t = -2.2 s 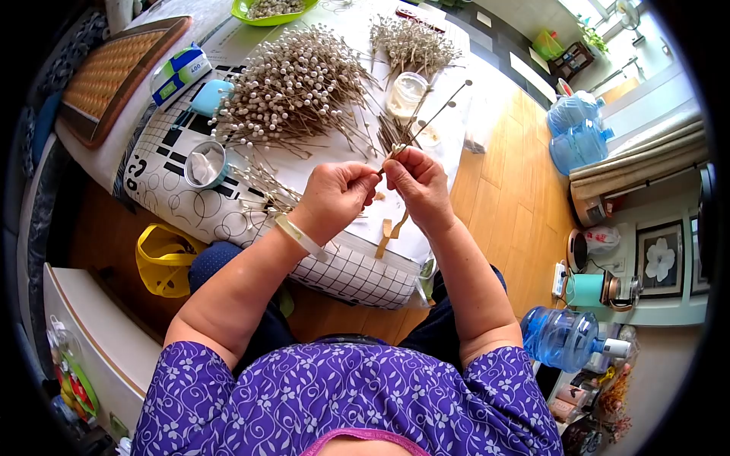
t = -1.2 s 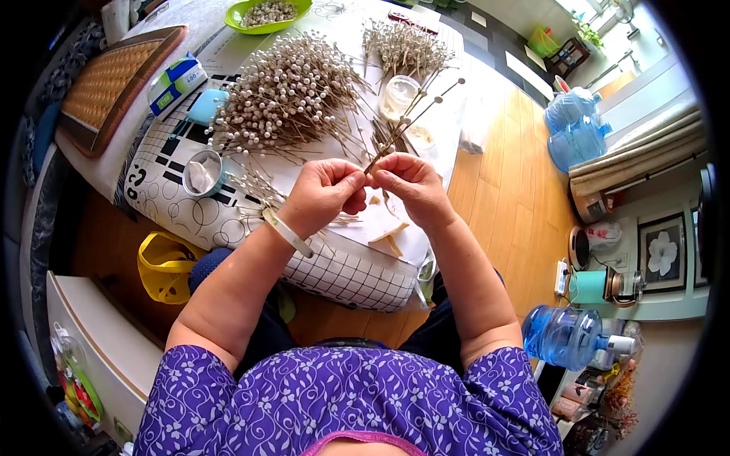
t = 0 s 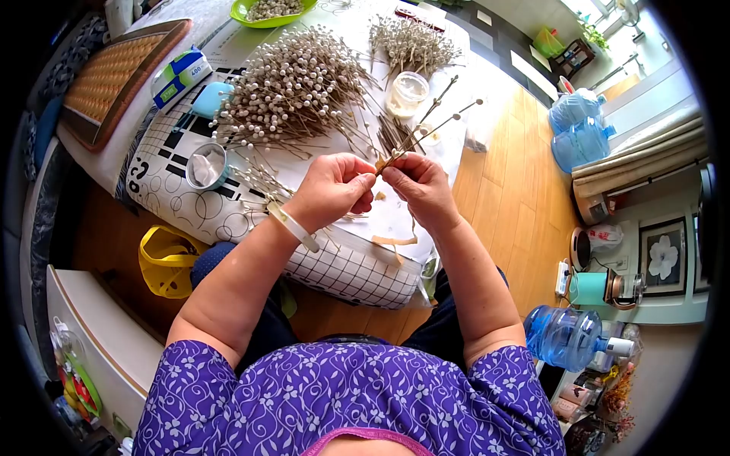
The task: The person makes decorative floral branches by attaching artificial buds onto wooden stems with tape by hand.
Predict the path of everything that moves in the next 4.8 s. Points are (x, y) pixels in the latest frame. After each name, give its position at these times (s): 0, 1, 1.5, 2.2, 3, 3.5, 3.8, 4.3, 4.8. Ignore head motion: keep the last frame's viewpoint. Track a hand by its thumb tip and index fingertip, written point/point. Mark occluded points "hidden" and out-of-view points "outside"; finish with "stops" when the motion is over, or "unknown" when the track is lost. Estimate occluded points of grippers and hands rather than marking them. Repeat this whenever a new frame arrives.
branch with white buds: (409, 141) (414, 135) (405, 129) (408, 131) (401, 133) (393, 132) (395, 131) (402, 136) (402, 138)
left hand: (373, 176)/(375, 180) (371, 169)/(379, 165) (374, 168)/(376, 162) (372, 171)/(375, 172) (375, 173)/(379, 178) (370, 169)/(371, 177) (370, 170)/(372, 177) (371, 172)/(374, 181) (370, 174)/(372, 186)

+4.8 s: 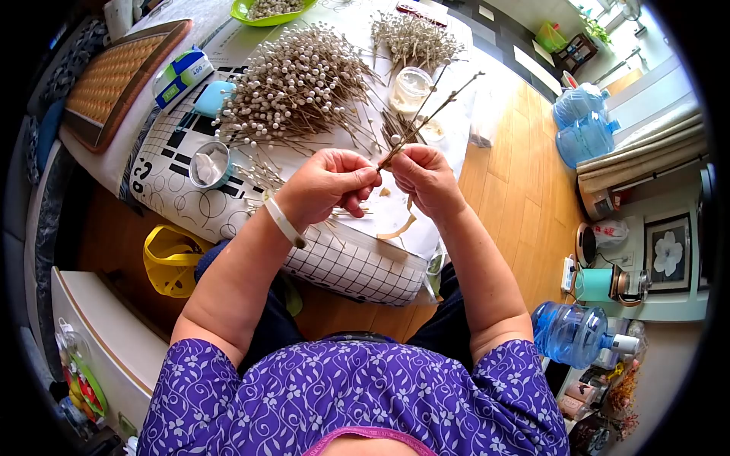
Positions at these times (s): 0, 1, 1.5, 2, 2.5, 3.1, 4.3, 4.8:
branch with white buds: (406, 133) (409, 128) (412, 131) (405, 131) (407, 131) (407, 131) (376, 129) (372, 129)
left hand: (373, 169)/(376, 181) (372, 169)/(369, 171) (381, 172)/(378, 176) (380, 172)/(381, 181) (384, 171)/(387, 181) (387, 175)/(385, 181) (380, 165)/(385, 165) (378, 168)/(376, 167)
right hand: (395, 159)/(390, 163) (389, 161)/(382, 160) (389, 164)/(384, 165) (393, 165)/(387, 166) (392, 160)/(385, 165) (391, 163)/(388, 167) (380, 180)/(380, 181) (375, 182)/(375, 186)

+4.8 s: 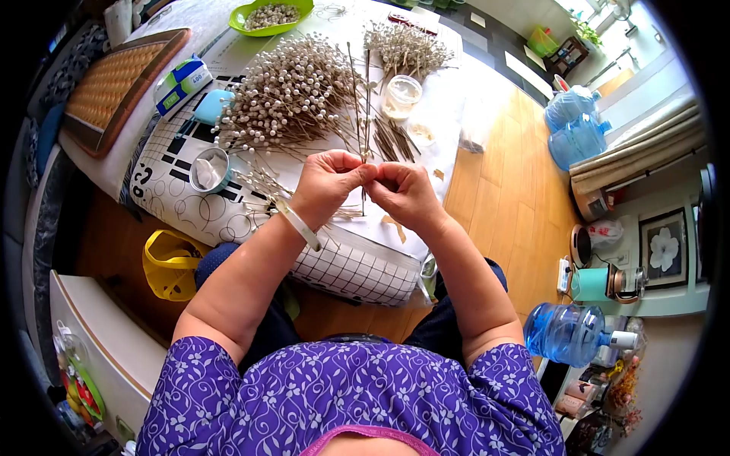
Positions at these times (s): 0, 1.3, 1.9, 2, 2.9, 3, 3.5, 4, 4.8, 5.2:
branch with white buds: (364, 135) (380, 148) (366, 149) (372, 138) (378, 149) (377, 150) (375, 145) (415, 152) (407, 155) (397, 150)
strip of tan floral tape: (391, 220) (388, 205) (383, 228) (378, 227) (380, 230) (377, 232) (376, 228) (404, 235) (384, 238) (359, 247)
left hand: (370, 171)/(368, 170) (380, 189)/(381, 192) (373, 183)/(367, 183) (374, 174)/(377, 180) (376, 183)/(385, 187) (375, 184)/(380, 188) (369, 190)/(373, 186) (386, 204)/(388, 207) (380, 211)/(384, 212) (366, 218)/(371, 221)
right hand: (367, 184)/(368, 188) (383, 205)/(380, 176) (365, 200)/(363, 200) (370, 199)/(368, 201) (377, 198)/(376, 207) (372, 201)/(372, 207) (376, 200)/(376, 208) (392, 191)/(388, 190) (400, 172)/(387, 182) (292, 116)/(300, 113)

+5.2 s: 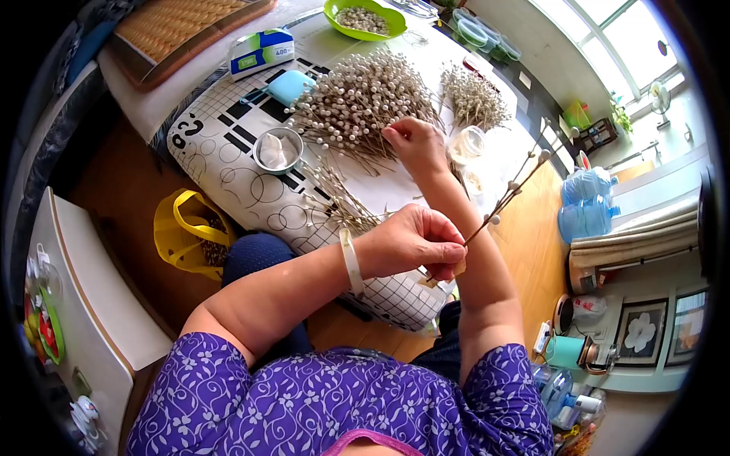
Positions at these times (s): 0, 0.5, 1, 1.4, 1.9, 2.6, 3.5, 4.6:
branch with white buds: (502, 205) (502, 216) (513, 233) (521, 256) (520, 245) (520, 245) (521, 321) (519, 342)
strip of tan floral tape: (447, 274) (441, 286) (434, 298) hidden hidden hidden hidden hidden
single thin bud stem: hidden hidden hidden hidden hidden (454, 49) (394, 225) (459, 240)
left hand: (462, 251)/(462, 254) (461, 255)/(460, 260) (471, 270)/(469, 273) (472, 291)/(471, 294) (473, 283)/(470, 287) (471, 290)/(470, 291) (471, 342)/(463, 344) (468, 358)/(461, 358)
right hand: (388, 132)/(393, 131) (394, 81)/(391, 80) (368, 103)/(374, 99) (435, 86)/(432, 88) (364, 113)/(362, 112) (433, 72)/(428, 73) (393, 220)/(396, 216) (460, 258)/(460, 262)

